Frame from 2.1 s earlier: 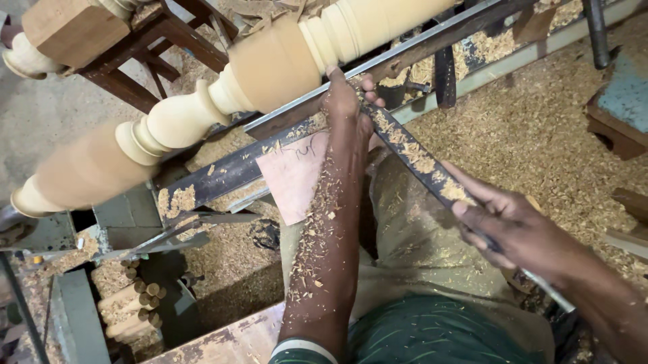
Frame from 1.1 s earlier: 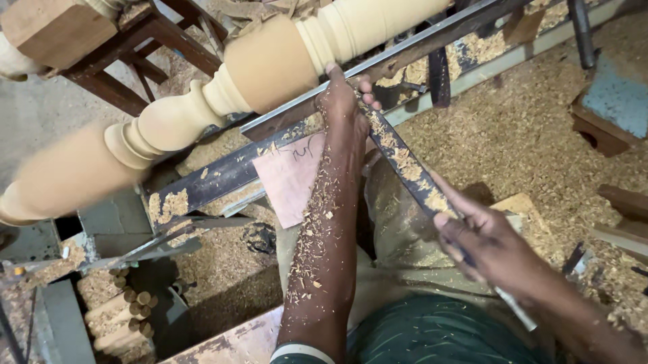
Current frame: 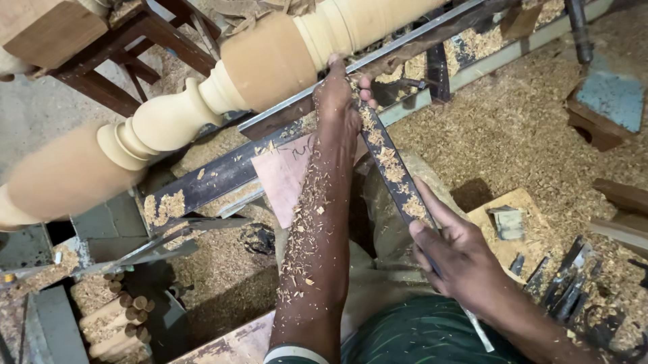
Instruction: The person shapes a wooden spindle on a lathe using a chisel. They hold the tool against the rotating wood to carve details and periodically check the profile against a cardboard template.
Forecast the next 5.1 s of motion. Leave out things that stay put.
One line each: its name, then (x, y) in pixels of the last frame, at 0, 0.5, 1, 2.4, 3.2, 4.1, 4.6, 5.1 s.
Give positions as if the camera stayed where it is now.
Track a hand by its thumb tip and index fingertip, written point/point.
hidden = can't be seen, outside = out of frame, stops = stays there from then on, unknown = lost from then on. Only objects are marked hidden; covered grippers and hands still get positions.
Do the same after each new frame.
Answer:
long flat steel chisel: (407, 198) (394, 194) (409, 198) (428, 192) (445, 185) (450, 183) (461, 173) (417, 207)
left hand: (334, 56)/(346, 56) (338, 51)/(350, 60) (337, 52)/(342, 52) (323, 66)/(336, 71) (316, 78)/(330, 77) (317, 83)/(333, 80) (315, 85)/(340, 87) (324, 78)/(339, 84)
right hand: (412, 228)/(418, 176) (398, 229)/(406, 179) (413, 223)/(418, 172) (439, 213)/(432, 167) (462, 203)/(452, 166) (465, 201)/(451, 160) (473, 191)/(460, 150) (430, 234)/(428, 186)

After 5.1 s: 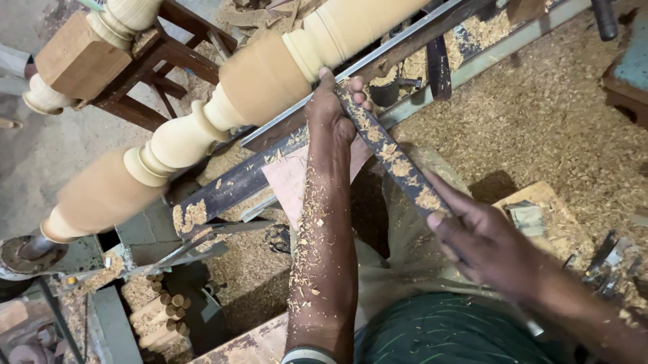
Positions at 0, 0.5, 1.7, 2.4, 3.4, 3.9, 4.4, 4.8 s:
long flat steel chisel: (424, 196) (408, 203) (436, 195) (439, 191) (438, 194) (478, 165) (428, 192) (424, 183)
left hand: (322, 72)/(338, 77) (327, 63)/(339, 68) (333, 66)/(351, 73) (328, 67)/(348, 72) (328, 69)/(352, 74) (324, 75)/(349, 76) (324, 72)/(362, 75) (333, 69)/(359, 71)
right hand: (436, 224)/(433, 174) (409, 226)/(408, 175) (441, 216)/(439, 170) (448, 215)/(444, 170) (441, 215)/(442, 170) (488, 184)/(480, 145) (443, 222)/(435, 176) (431, 220)/(428, 173)

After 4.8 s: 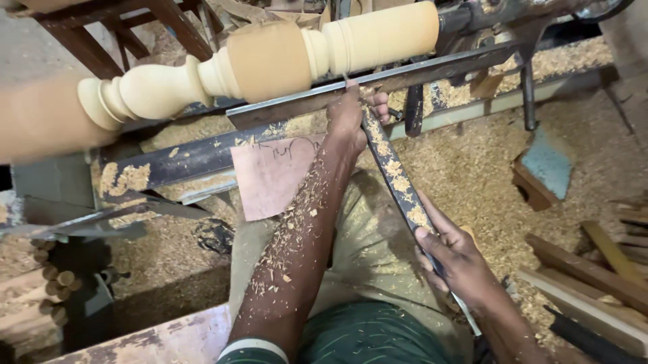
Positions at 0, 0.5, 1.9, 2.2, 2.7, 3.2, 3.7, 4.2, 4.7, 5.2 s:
long flat steel chisel: (408, 201) (407, 202) (428, 190) (415, 200) (403, 202) (408, 205) (428, 201) (430, 199) (429, 197) (369, 203)
left hand: (349, 79)/(370, 89) (355, 73)/(366, 83) (337, 72)/(356, 88) (342, 69)/(353, 77) (349, 65)/(358, 74) (350, 69)/(358, 76) (346, 72)/(356, 82) (345, 73)/(354, 79) (345, 73)/(359, 88) (363, 68)/(372, 73)
right hand: (415, 231)/(417, 190) (411, 232)/(417, 188) (439, 209)/(431, 168) (427, 226)/(426, 179) (405, 227)/(413, 181) (414, 234)/(419, 186) (439, 227)/(434, 182) (439, 225)/(436, 181) (438, 219)/(439, 176) (369, 243)/(392, 180)

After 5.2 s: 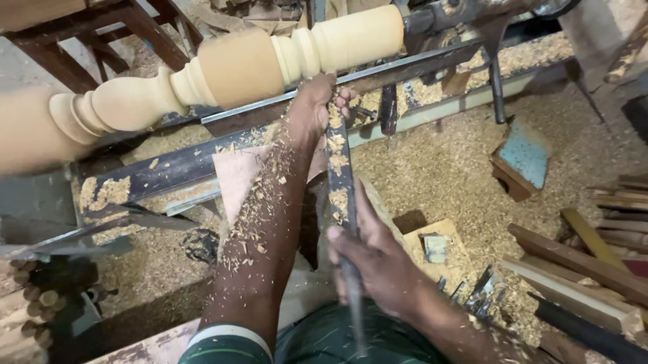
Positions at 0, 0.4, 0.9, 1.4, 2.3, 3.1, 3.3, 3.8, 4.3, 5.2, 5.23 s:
long flat steel chisel: (342, 202) (381, 194) (372, 196) (373, 201) (403, 179) (401, 180) (400, 178) (384, 188) (380, 191) (377, 193) (373, 195)
left hand: (329, 74)/(338, 79) (316, 68)/(333, 77) (328, 66)/(339, 72) (330, 72)/(338, 78) (321, 75)/(337, 87) (311, 73)/(333, 80) (310, 73)/(331, 80) (311, 73)/(324, 83) (319, 73)/(329, 82) (321, 69)/(333, 76) (324, 69)/(334, 76)
right hand: (339, 236)/(359, 176) (388, 220)/(392, 174) (366, 224)/(380, 173) (366, 230)/(381, 172) (411, 207)/(409, 164) (412, 209)/(406, 162) (415, 209)/(406, 159) (394, 218)/(395, 169) (384, 220)/(390, 172) (382, 229)/(392, 173) (376, 232)/(388, 174)

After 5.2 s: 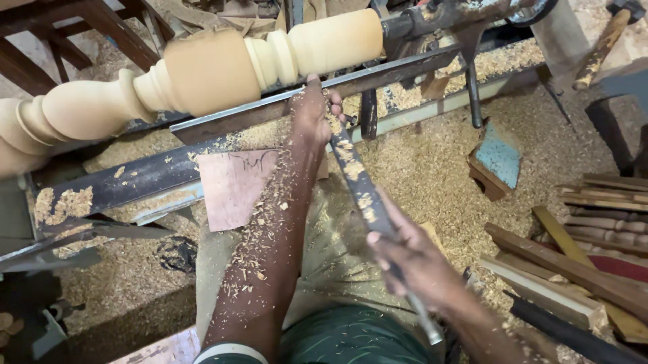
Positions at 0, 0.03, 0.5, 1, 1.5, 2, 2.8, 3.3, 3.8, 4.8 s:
long flat steel chisel: (368, 203) (363, 205) (353, 205) (377, 197) (374, 204) (344, 215) (378, 206) (390, 200) (390, 199) (402, 184)
left hand: (312, 77)/(323, 83) (315, 77)/(325, 83) (318, 77)/(328, 83) (305, 81)/(332, 94) (304, 86)/(321, 99) (312, 81)/(316, 86) (309, 77)/(322, 87) (309, 83)/(319, 87) (305, 87)/(311, 89) (297, 88)/(311, 90)
right hand: (373, 241)/(383, 184) (366, 244)/(379, 185) (348, 244)/(366, 188) (388, 230)/(389, 188) (386, 235)/(386, 192) (346, 248)/(362, 202) (386, 233)/(392, 190) (406, 221)/(409, 184) (400, 220)/(403, 180) (416, 198)/(406, 162)

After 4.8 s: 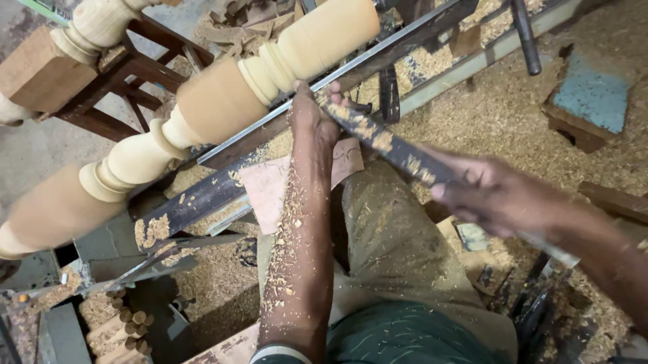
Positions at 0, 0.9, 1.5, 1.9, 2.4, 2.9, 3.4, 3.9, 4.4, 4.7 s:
long flat steel chisel: (423, 169) (423, 175) (387, 198) (405, 192) (379, 205) (411, 193) (370, 209) (408, 191) (364, 218) (392, 203)
left hand: (296, 85)/(314, 82) (305, 81)/(329, 82) (308, 74)/(323, 78) (301, 75)/(318, 76) (307, 76)/(312, 77) (298, 79)/(317, 78) (311, 73)/(322, 72) (300, 77)/(318, 80) (313, 79)/(323, 76) (304, 78)/(317, 81)
right hand: (430, 191)/(419, 146) (434, 205)/(426, 159) (386, 237)/(397, 183) (409, 227)/(406, 174) (377, 247)/(385, 189) (413, 229)/(403, 171) (361, 257)/(371, 192) (413, 234)/(405, 174) (356, 273)/(369, 201) (389, 248)/(391, 189)

